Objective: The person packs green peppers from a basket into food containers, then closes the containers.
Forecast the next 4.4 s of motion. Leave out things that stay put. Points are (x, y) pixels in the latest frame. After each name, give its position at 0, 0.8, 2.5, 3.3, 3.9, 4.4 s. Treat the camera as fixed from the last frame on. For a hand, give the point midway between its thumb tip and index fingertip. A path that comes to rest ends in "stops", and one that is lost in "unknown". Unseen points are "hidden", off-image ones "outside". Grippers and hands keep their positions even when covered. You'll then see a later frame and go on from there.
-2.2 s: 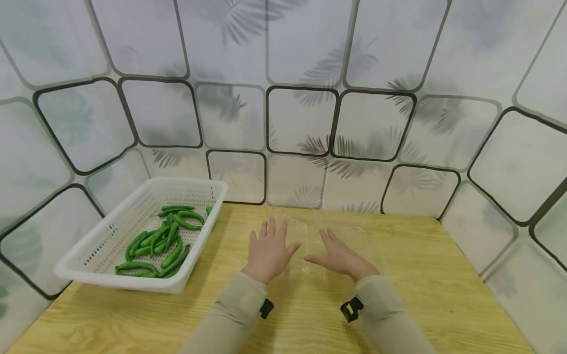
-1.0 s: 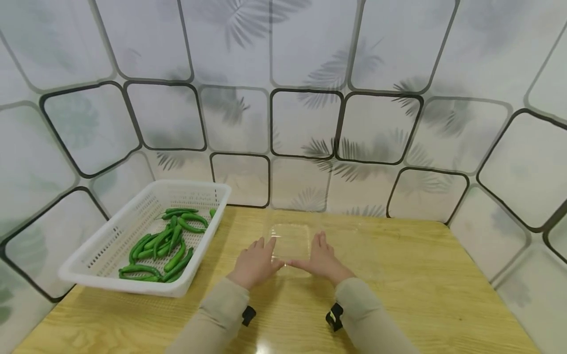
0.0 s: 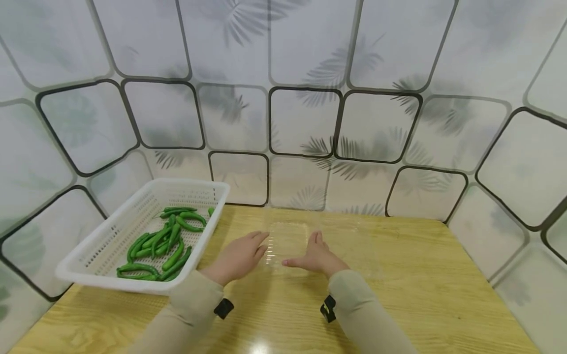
curved green pepper: (187, 225) (187, 225) (187, 225) (191, 226) (180, 224) (172, 223)
left hand: (269, 240) (205, 198) (193, 221) (190, 226) (183, 225) (172, 223)

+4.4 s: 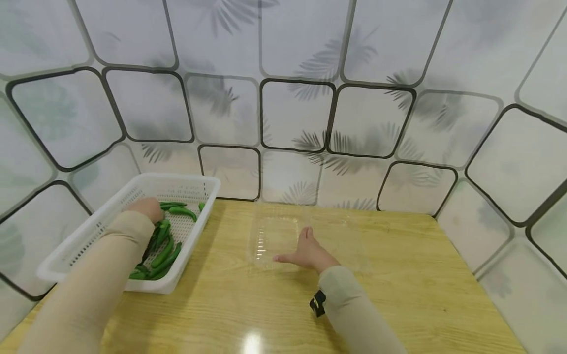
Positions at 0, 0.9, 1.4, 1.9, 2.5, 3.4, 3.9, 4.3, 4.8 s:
curved green pepper: (159, 222) (165, 199) (175, 195) (196, 185) (230, 182) (281, 205) (282, 217) stops
left hand: (161, 220) (158, 212) (163, 199) (184, 189) (218, 186) (272, 205) (273, 215) (271, 218) (269, 225)

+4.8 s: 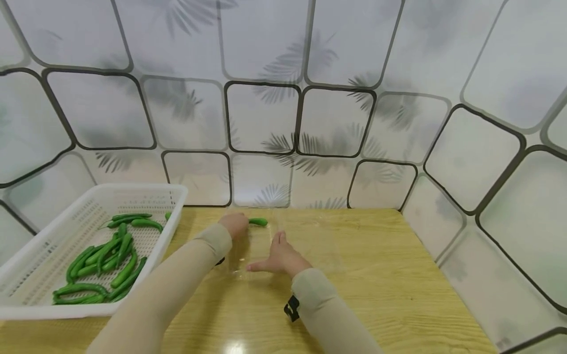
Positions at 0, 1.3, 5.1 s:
curved green pepper: (254, 221) (252, 233) (252, 233)
left hand: (242, 230) (212, 207) unknown
right hand: (264, 247) (264, 260) unknown

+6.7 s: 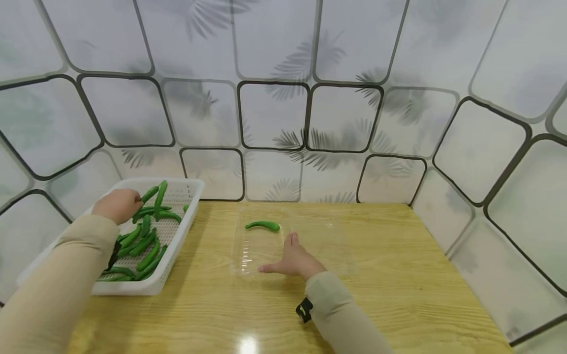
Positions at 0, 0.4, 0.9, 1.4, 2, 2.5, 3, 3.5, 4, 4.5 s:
pair of green peppers: (155, 197) (163, 193) (177, 189) (194, 185) (217, 188) (241, 197) (264, 209) (270, 220) (268, 227) (267, 232)
left hand: (142, 206) (149, 204) (164, 197) (182, 192) (204, 194) (228, 200) (251, 209) (256, 216) (255, 221) (256, 226)

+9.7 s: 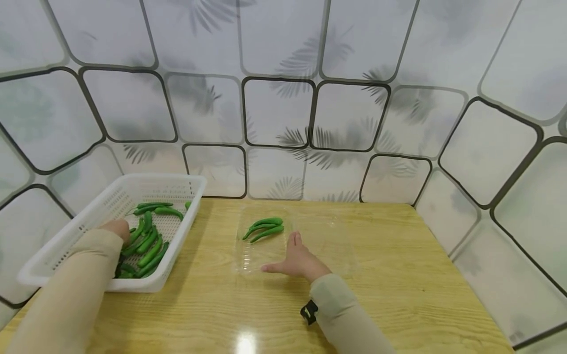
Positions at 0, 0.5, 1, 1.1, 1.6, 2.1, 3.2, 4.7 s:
green pepper with bent tip: hidden hidden hidden (154, 200) (171, 190) (198, 186) (260, 216) (269, 234)

